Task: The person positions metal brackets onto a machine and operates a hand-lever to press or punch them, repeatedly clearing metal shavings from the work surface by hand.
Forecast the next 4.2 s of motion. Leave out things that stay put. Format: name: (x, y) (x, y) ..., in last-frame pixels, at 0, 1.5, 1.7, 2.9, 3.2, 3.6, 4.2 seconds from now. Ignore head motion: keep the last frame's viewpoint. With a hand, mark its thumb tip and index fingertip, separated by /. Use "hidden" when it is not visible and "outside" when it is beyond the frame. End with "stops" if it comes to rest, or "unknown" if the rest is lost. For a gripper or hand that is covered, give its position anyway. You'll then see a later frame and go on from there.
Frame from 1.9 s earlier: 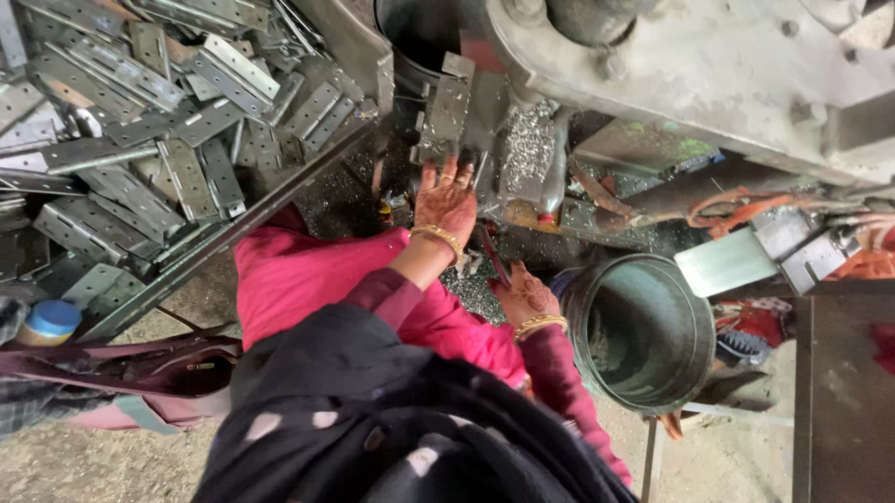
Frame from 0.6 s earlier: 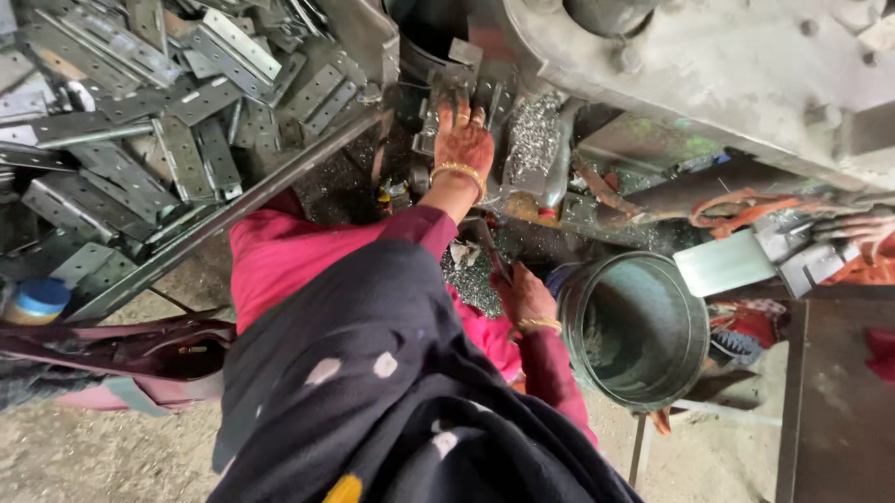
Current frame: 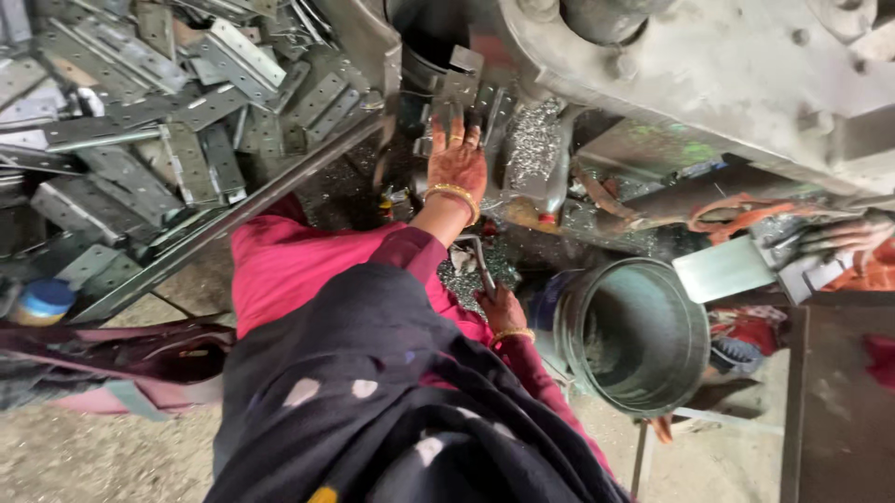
bent metal hand lever: (481, 265) (478, 252) (486, 259) (474, 259) (479, 255) (475, 256) (483, 246)
perforated steel hinge: (492, 115) (522, 78) (522, 78) (522, 78) (522, 78) hidden hidden
perforated steel hinge: (324, 108) (330, 87) (477, 150) (475, 138) (488, 125) (488, 111) (484, 137)
left hand: (476, 156)/(478, 132) (325, 91)/(316, 80) (461, 158)/(460, 148) (461, 167)/(460, 153) (467, 154)/(469, 136) (469, 148)/(472, 130) (466, 186)/(464, 153)
right hand: (476, 293)/(488, 293) (480, 295)/(496, 291) (485, 298)/(501, 297) (475, 293)/(489, 295) (474, 287)/(486, 288) (473, 288)/(487, 293) (489, 278)/(504, 278)

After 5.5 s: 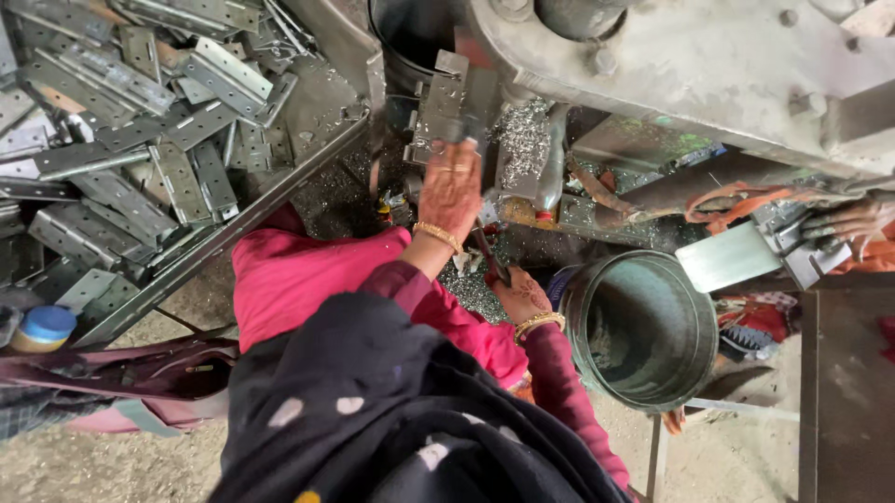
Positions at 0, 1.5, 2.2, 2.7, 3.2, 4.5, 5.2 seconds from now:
bent metal hand lever: (487, 251) (479, 255) (484, 256) (478, 246) (487, 261) (487, 247) (474, 267)
perforated steel hinge: (474, 129) (474, 134) (478, 123) (481, 94) (481, 94) (481, 94) hidden
perforated steel hinge: hidden hidden hidden hidden (269, 95) (473, 147) (474, 125)
left hand: (464, 184)/(471, 149) (466, 162)/(460, 147) (463, 166)/(461, 164) (394, 131)/(384, 103) (280, 118)/(269, 103) (461, 174)/(455, 154) (460, 158)/(459, 136)
right hand: (489, 277)/(501, 273) (484, 291)/(495, 296) (487, 293)/(500, 295) (484, 288)/(501, 290) (485, 301)/(500, 304) (490, 272)/(507, 273) (480, 299)/(497, 305)

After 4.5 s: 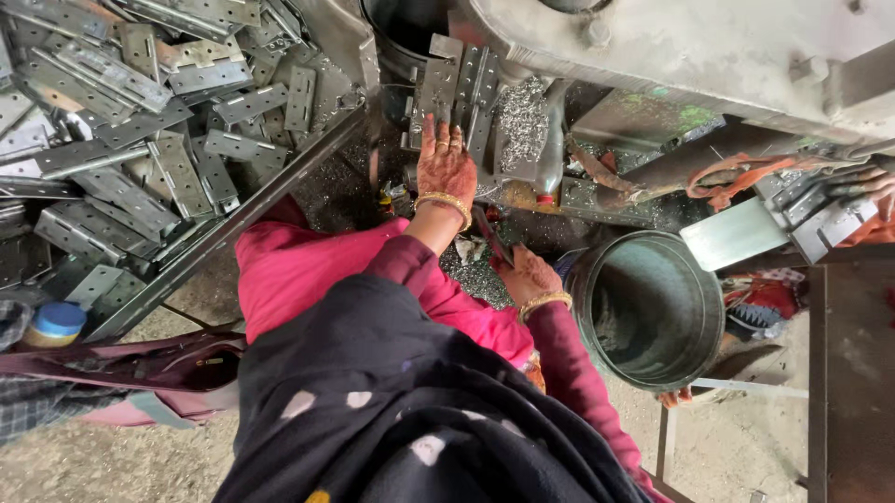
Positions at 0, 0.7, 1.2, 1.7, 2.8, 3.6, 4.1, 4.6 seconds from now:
bent metal hand lever: (491, 238) (479, 257) (485, 236) (479, 248) (497, 234) (488, 248) (490, 244) (482, 254)
perforated steel hinge: (474, 136) (476, 113) (484, 93) (485, 88) (482, 147) (480, 127) (484, 96) (478, 91)
left hand: (463, 163)/(457, 143) (461, 147)/(460, 124) (466, 130)/(461, 107) (478, 125)/(474, 111) (461, 180)/(462, 163) (469, 149)/(464, 138) (476, 136)/(473, 118) (322, 126)/(309, 102)
right hand: (495, 262)/(512, 263) (485, 290)/(503, 296) (487, 286)/(500, 284) (481, 283)/(492, 287) (499, 263)/(517, 259) (493, 279)/(506, 283) (490, 284)/(507, 285) (483, 290)/(497, 292)

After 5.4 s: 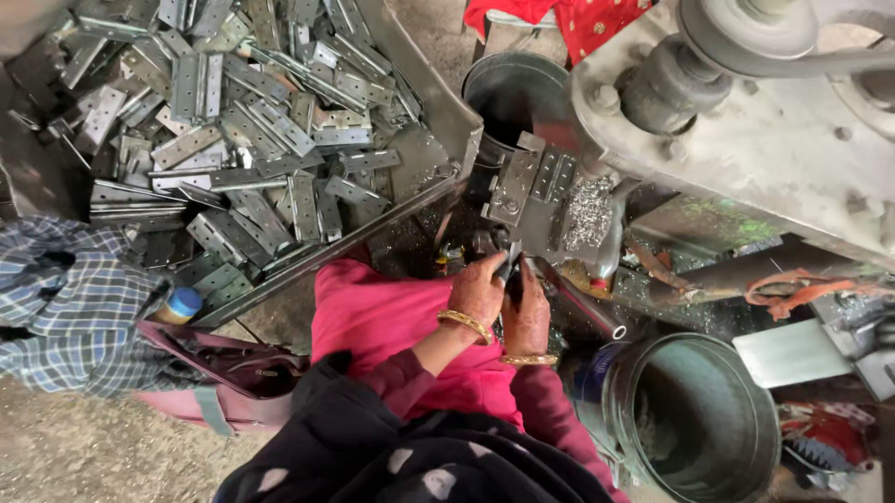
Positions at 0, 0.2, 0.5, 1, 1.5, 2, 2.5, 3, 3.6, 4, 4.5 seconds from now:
bent metal hand lever: (571, 293) (571, 293) (557, 298) (537, 305) (528, 306) (529, 310) (522, 305) (517, 314) (536, 309) (540, 306) (531, 306)
perforated steel hinge: (509, 265) (512, 274) (536, 237) (541, 219) (538, 202) (544, 195) (540, 183) (547, 179) (554, 211) (536, 225) (538, 209)
left hand: (496, 276)/(504, 252) (503, 282)/(500, 267) (509, 227)/(510, 210) (522, 246)/(515, 232) (522, 231)/(523, 213) (510, 239)/(512, 230) (521, 207)/(518, 199) (533, 199)/(530, 184) (554, 229)/(558, 217) (520, 245)/(516, 237) (521, 232)/(519, 217)
right hand: (505, 287)/(523, 255) (520, 295)/(525, 280) (554, 272)/(584, 238) (543, 336)/(559, 320) (524, 332)/(537, 333) (529, 343)/(540, 346) (523, 341)/(534, 345) (509, 346)/(522, 355) (528, 331)/(545, 326) (536, 331)/(552, 329) (529, 336)/(542, 340)

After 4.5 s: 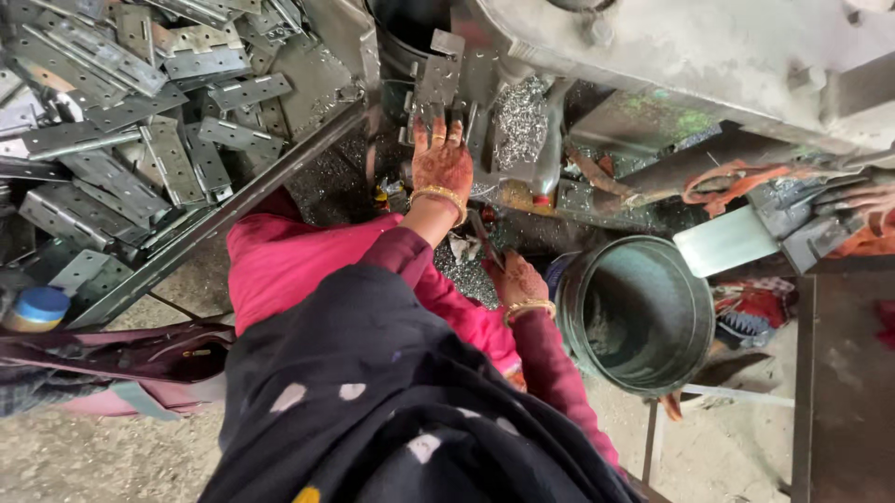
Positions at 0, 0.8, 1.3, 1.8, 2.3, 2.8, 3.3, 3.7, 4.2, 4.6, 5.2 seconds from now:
bent metal hand lever: (484, 238) (482, 238) (474, 244) (483, 247) (485, 254) (527, 252) (527, 252) (493, 240) (484, 247) (484, 244) (475, 250)
perforated steel hinge: (473, 129) (478, 98) (476, 85) (492, 76) (482, 88) (482, 88) (482, 88) (482, 88) (482, 88) hidden hidden
perforated steel hinge: (250, 91) (250, 91) (250, 91) (250, 91) (247, 85) (409, 203) (461, 194) (475, 150) (474, 130) (479, 111) (481, 95)
left hand: (461, 158)/(457, 140) (463, 131)/(460, 110) (463, 133)/(464, 109) (439, 89)/(444, 61) (277, 106)/(274, 100) (418, 207)/(422, 184) (423, 184)/(426, 165) (462, 183)/(459, 171) (461, 162)/(456, 149) (447, 168)/(448, 164) (470, 124)/(464, 106)
right hand: (486, 268)/(501, 270) (487, 273)/(497, 277) (471, 270)/(488, 271) (477, 272)/(484, 279) (487, 292)/(503, 297) (436, 241)/(460, 195) (478, 230)/(503, 181) (502, 270)/(516, 252) (483, 273)/(499, 274) (487, 278)/(504, 279) (472, 278)/(490, 284)

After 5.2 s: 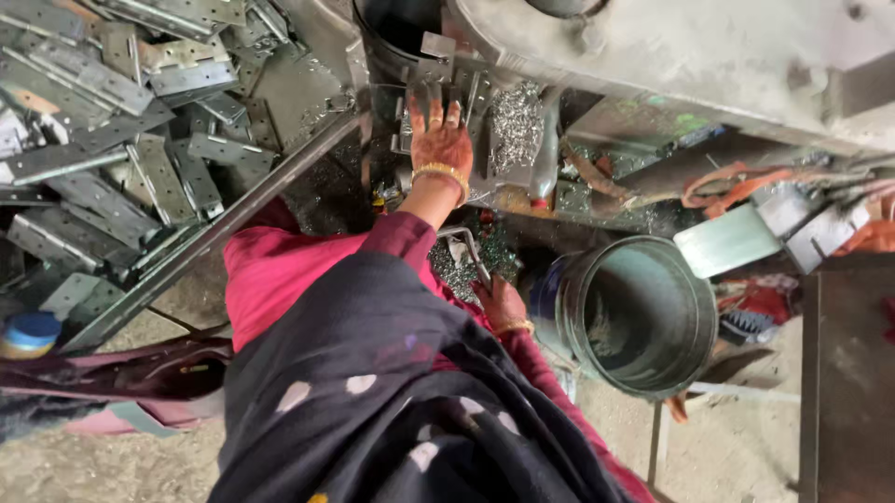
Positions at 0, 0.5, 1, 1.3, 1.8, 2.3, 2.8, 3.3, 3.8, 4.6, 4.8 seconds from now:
bent metal hand lever: (474, 254) (476, 259) (484, 254) (487, 249) (479, 255) (478, 243) (473, 258) (474, 247) (508, 269) (484, 224) (474, 247)
perforated steel hinge: (473, 103) (473, 102) (488, 149) (474, 164) (468, 131) (466, 107) (464, 88) stops
perforated steel hinge: (231, 152) (231, 152) (231, 152) (231, 152) (231, 152) (231, 152) (231, 152) (219, 161) (430, 183) (463, 162) (463, 131)
left hand: (464, 132)/(457, 114) (465, 128)/(466, 109) (488, 172)/(495, 150) (459, 181)/(457, 170) (459, 161)/(460, 146) (453, 149)/(451, 132) (459, 136)/(459, 116) (251, 169)/(254, 144) (414, 196)/(419, 176) (457, 191)/(451, 191) (456, 166)/(452, 154)
right hand: (472, 282)/(490, 288) (471, 287)/(487, 291) (480, 274)/(496, 269) (480, 271)/(497, 267) (477, 287)/(496, 289) (484, 282)/(497, 283) (474, 286)/(488, 287) (479, 285)/(492, 282) (437, 231)/(454, 187) (488, 233)/(503, 216) (478, 271)/(495, 271)

